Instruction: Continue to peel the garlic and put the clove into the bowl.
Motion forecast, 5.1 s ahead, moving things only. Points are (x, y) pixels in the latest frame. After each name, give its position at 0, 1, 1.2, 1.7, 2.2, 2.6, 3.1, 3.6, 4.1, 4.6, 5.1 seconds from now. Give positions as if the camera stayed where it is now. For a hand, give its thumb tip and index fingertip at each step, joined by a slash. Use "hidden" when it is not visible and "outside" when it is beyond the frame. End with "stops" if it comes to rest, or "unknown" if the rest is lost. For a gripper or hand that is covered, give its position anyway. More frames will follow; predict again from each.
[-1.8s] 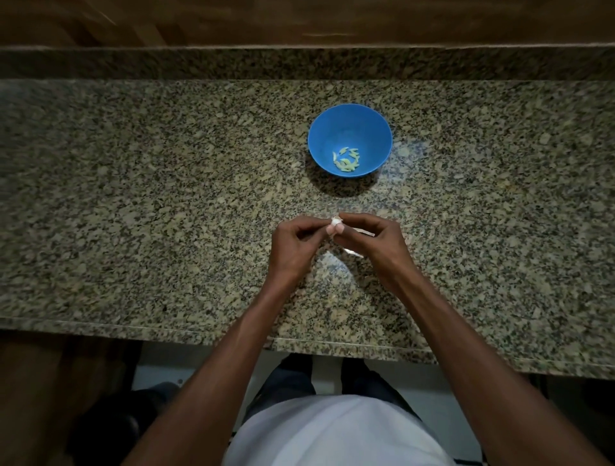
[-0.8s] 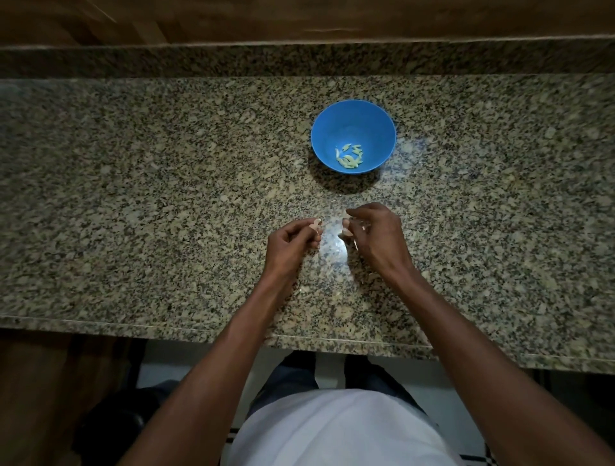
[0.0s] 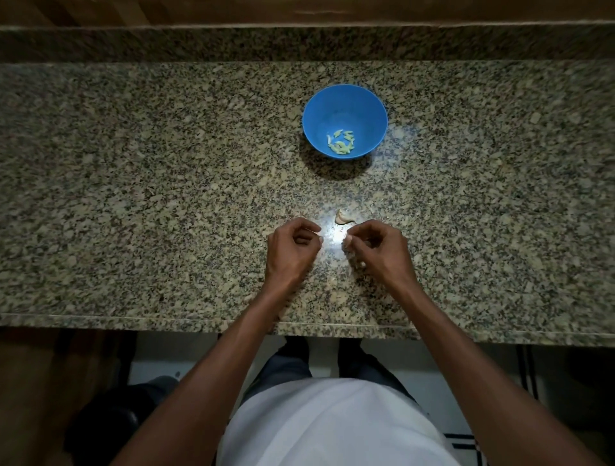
small garlic clove: (347, 240) hidden hidden (340, 232) (331, 228) (329, 220) (327, 229) (326, 229) (337, 223) stops
left hand: (318, 241)/(317, 230) (324, 241)/(314, 217) (324, 241)/(314, 217) (328, 239)/(321, 220) (322, 227)/(328, 221) (318, 217)/(324, 215) (328, 230)/(323, 234) (320, 237)/(327, 239) (332, 223)/(332, 227) (326, 226)/(331, 230) (335, 231)/(331, 222)
right hand: (350, 236)/(351, 234) (346, 238)/(352, 239) (348, 240)/(351, 241) (346, 231)/(341, 232) (334, 233)/(335, 231) (329, 222)/(332, 219) (333, 231)/(329, 226) (331, 231)/(330, 225) (337, 229)/(335, 220) (343, 225)/(335, 219) (340, 226)/(340, 222)

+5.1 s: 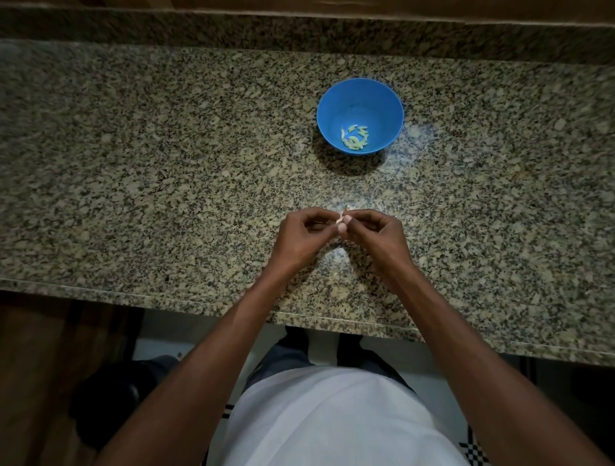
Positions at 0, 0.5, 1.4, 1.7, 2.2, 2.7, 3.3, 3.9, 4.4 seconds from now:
right hand: (346, 221)/(346, 217) (344, 221)/(343, 220) (345, 222)/(349, 221) (350, 223)/(349, 225) (349, 229)/(344, 230) (349, 223)/(348, 219) (351, 224)/(350, 216) (351, 227)/(345, 221) (347, 220)/(346, 212)

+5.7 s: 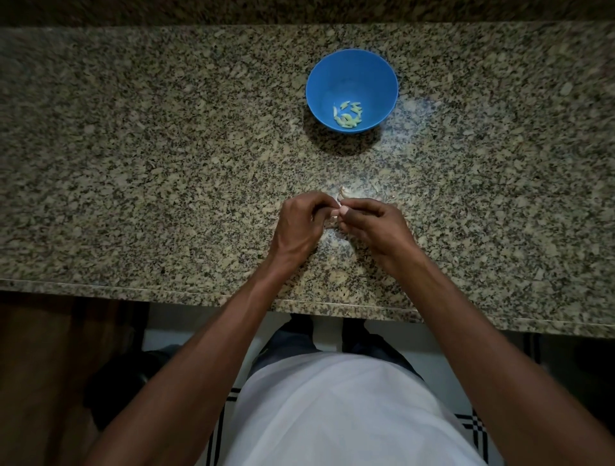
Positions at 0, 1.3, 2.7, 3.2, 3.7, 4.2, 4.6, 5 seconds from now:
small garlic clove: (339, 207) (340, 208) (367, 202) (371, 185) stops
garlic skin scraps: hidden hidden (347, 218) (347, 218) (338, 214) (356, 217) (319, 222) (309, 242)
left hand: (331, 208)/(333, 203) (335, 212)/(333, 203) (326, 211)/(324, 203) (306, 203)/(311, 193) (296, 208)/(299, 200) (288, 203)/(291, 196) (286, 209)/(290, 202) (278, 215)/(281, 209)
right hand: (343, 213)/(343, 206) (339, 212)/(346, 204) (371, 202)/(371, 195) (396, 201)/(389, 196) (347, 219)/(339, 216) (362, 226)/(362, 210) (326, 245)/(319, 224) (319, 250)/(316, 245)

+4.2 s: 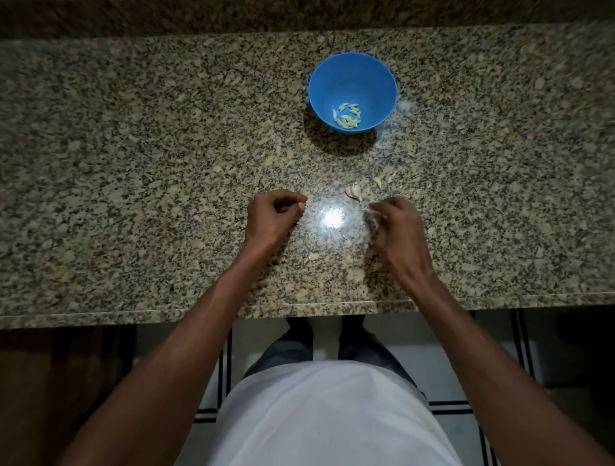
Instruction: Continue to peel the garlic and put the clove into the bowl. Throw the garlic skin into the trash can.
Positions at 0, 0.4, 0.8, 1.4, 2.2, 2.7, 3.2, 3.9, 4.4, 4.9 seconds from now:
garlic skin scraps: (370, 213) (334, 222) (324, 243) (207, 264) outside outside (111, 452) hidden hidden hidden
left hand: (301, 206)/(303, 198) (298, 212)/(301, 204) (291, 219)/(293, 213) (186, 291)/(181, 284) outside outside (123, 452)/(135, 442) outside (127, 346)/(138, 342) (330, 214)/(332, 212)
right hand: (377, 222)/(374, 207) (342, 245)/(334, 224) (335, 250)/(330, 246) (205, 264)/(201, 263) outside outside (114, 448)/(109, 447) (62, 431)/(63, 415) (192, 328)/(196, 301) (411, 211)/(406, 203)

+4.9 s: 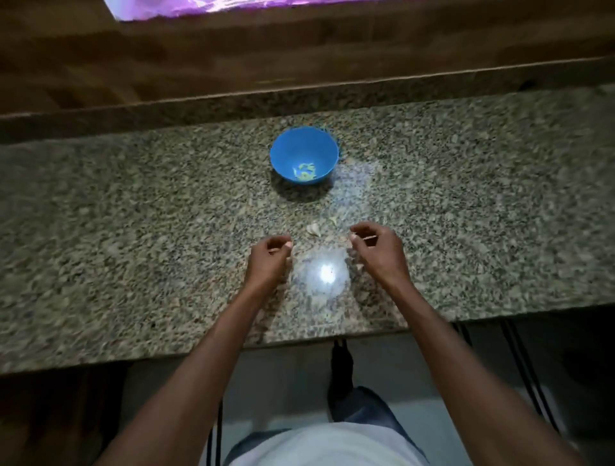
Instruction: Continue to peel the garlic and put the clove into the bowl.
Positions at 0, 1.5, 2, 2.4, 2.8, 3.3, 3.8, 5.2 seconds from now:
left hand: (290, 244)/(292, 243) (306, 223)/(303, 211) (311, 228)/(308, 223) (297, 236)/(299, 228) (306, 236)/(305, 231) (295, 252)/(290, 238) (297, 248)/(293, 239) (301, 239)/(300, 233)
right hand: (355, 236)/(352, 230) (313, 227)/(313, 222) (313, 227)/(315, 222) (317, 221)/(317, 222) (312, 229)/(309, 236) (324, 241)/(325, 250) (320, 249)/(321, 246) (310, 240)/(307, 241)

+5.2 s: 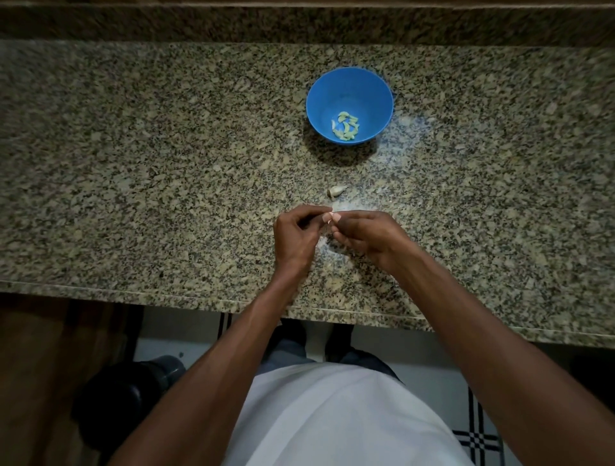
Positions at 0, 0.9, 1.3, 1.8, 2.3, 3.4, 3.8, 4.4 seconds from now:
small garlic clove: (331, 216) (331, 229) (334, 219) (333, 218) (353, 220) (344, 215) (340, 213) (336, 213)
left hand: (325, 217)/(326, 210) (329, 229)/(326, 225) (326, 227)/(332, 222) (326, 220)/(336, 225) (315, 229)/(317, 211) (315, 230)/(316, 214) (334, 217)/(334, 209) (333, 217)/(329, 211)
right hand: (336, 221)/(332, 221) (337, 231)/(336, 238) (341, 224)/(338, 221) (339, 222)/(336, 218) (360, 217)/(354, 212) (354, 216)/(358, 227) (347, 218)/(344, 212) (341, 217)/(341, 212)

